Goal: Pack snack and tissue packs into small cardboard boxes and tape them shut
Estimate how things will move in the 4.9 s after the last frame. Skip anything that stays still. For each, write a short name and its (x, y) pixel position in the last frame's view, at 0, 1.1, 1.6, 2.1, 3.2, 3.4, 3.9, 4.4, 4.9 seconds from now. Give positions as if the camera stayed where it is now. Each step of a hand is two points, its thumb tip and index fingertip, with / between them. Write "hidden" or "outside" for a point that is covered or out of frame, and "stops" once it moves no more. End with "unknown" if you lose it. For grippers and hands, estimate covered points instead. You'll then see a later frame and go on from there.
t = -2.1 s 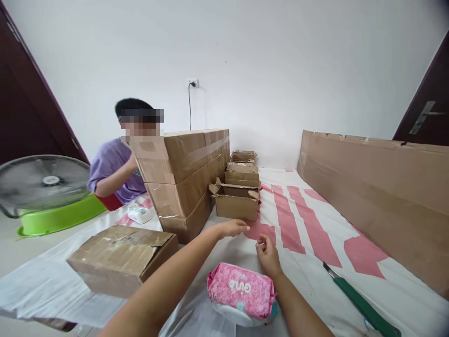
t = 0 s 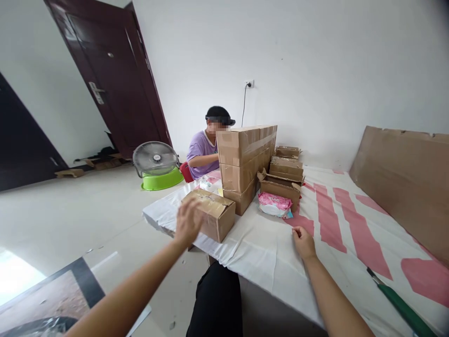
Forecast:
small taped cardboard box: (210, 213) (286, 263) (289, 265) (286, 265) (282, 265) (284, 263) (288, 267) stops
green utility knife: (400, 304) (400, 304) (400, 304) (397, 283) (308, 249) (336, 265) (352, 280) (343, 257) (387, 299)
left hand: (201, 214)/(201, 205) (264, 236)/(259, 227) (261, 232)/(260, 233) (260, 233)/(262, 232) (260, 234)/(262, 231) (260, 234)/(261, 232) (263, 235)/(270, 235) (263, 236)/(270, 235) (263, 236)/(271, 229)
right hand: (294, 231)/(291, 230) outside/(315, 304) (379, 311)/(375, 302) (397, 285)/(391, 273) (332, 264)/(297, 248) (366, 283)/(317, 262) (397, 298)/(339, 270) (373, 271)/(341, 248) (400, 303)/(376, 285)

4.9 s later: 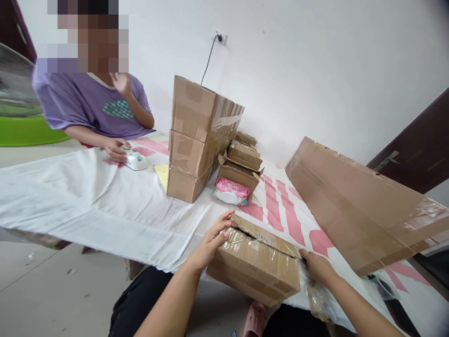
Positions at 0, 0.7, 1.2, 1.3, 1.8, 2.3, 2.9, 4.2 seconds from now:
right hand: (311, 262)/(299, 253) (286, 248)/(279, 245) (258, 244)/(257, 249) (259, 243)/(257, 249) (259, 240)/(255, 246) (259, 243)/(254, 248) (258, 245)/(255, 241) (267, 235)/(263, 232)

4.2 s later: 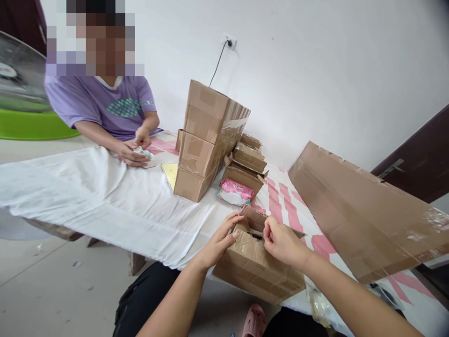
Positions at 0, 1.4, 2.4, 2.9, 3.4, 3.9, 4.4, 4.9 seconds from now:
crumpled wad of clear tape: (319, 305) (319, 305) (319, 305) (319, 305) (319, 305) (319, 305) (320, 301) (328, 302)
left hand: (238, 233)/(245, 218) (239, 234)/(243, 232) stops
right hand: (272, 237)/(268, 234) (317, 261)/(320, 265) (266, 249)/(262, 238) (266, 234)/(262, 236) (266, 237)/(263, 239) (314, 257)/(315, 262) (320, 295)/(316, 294) (315, 279)/(312, 276)

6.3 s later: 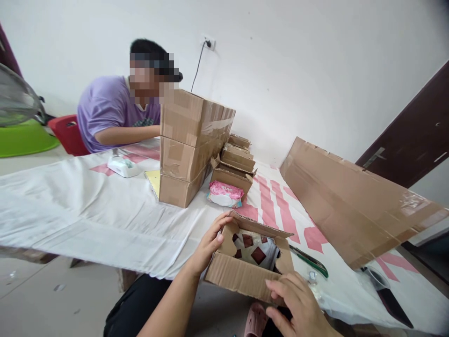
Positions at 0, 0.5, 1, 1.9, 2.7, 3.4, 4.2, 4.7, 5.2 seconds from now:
small taped cardboard box: (249, 259) (253, 258) (253, 258) (253, 258) (253, 257) (254, 261) (241, 229) (244, 224) (245, 218)
white and brown snack pack: (254, 250) (254, 250) (254, 250) (254, 250) (242, 248) (240, 252) (248, 269) (254, 280) (259, 264)
left hand: (223, 235)/(233, 220) (205, 230)/(209, 225) (209, 224)/(209, 224) (215, 226)/(215, 224) (223, 291)/(218, 217) (220, 290)/(219, 221) (222, 250)/(213, 209) (217, 235)/(212, 217) (217, 237)/(214, 227)
right hand: (273, 307)/(268, 287) (300, 271)/(304, 281) (306, 287)/(308, 284) (323, 275)/(326, 286) (257, 253)/(253, 236) (259, 256)/(257, 245) unknown

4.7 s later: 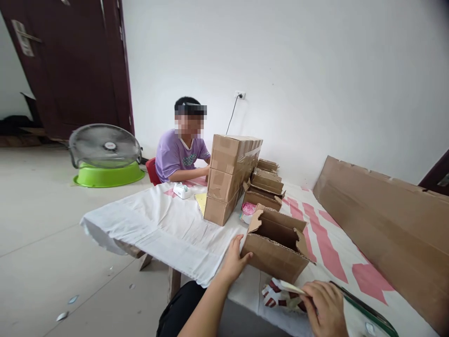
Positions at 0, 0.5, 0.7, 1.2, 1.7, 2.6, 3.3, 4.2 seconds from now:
small taped cardboard box: (276, 245) (276, 239) (277, 240) (282, 247) (282, 247) (282, 247) (262, 220) (260, 207)
white and brown snack pack: (286, 295) (286, 283) (286, 280) (282, 278) (318, 208) (270, 261) (248, 240) (247, 215)
left hand: (250, 254)/(245, 235) (250, 255)/(248, 246) (249, 255)/(245, 251) (271, 304)/(263, 279) (302, 218)/(295, 205) (261, 273)/(253, 257) (247, 257)/(253, 239) (251, 229)/(250, 219)

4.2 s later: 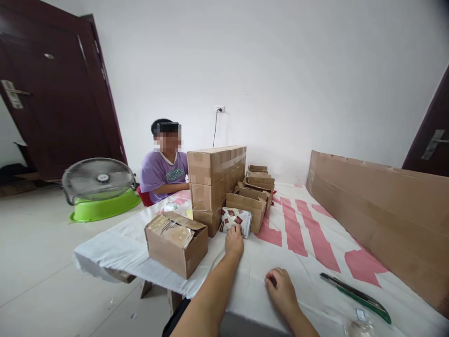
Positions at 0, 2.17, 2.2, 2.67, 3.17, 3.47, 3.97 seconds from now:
green utility knife: (356, 297) (356, 297) (356, 297) (356, 297) (356, 297) (356, 297) (348, 286)
small cardboard box with yellowish tape: (176, 242) (276, 269) (276, 268) (283, 265) (266, 264) (260, 262) (251, 261)
left hand: (241, 235)/(240, 225) (227, 248)/(240, 239) (227, 249)/(240, 241) (232, 249)/(233, 253) (230, 251)/(234, 244) (234, 251)/(240, 236) (233, 255)/(240, 239)
right hand: (269, 279)/(267, 282) (313, 271)/(302, 262) (313, 271)/(304, 263) (311, 275)/(313, 266) (299, 269)/(295, 258) (293, 269)/(291, 261) (340, 283)/(342, 275)

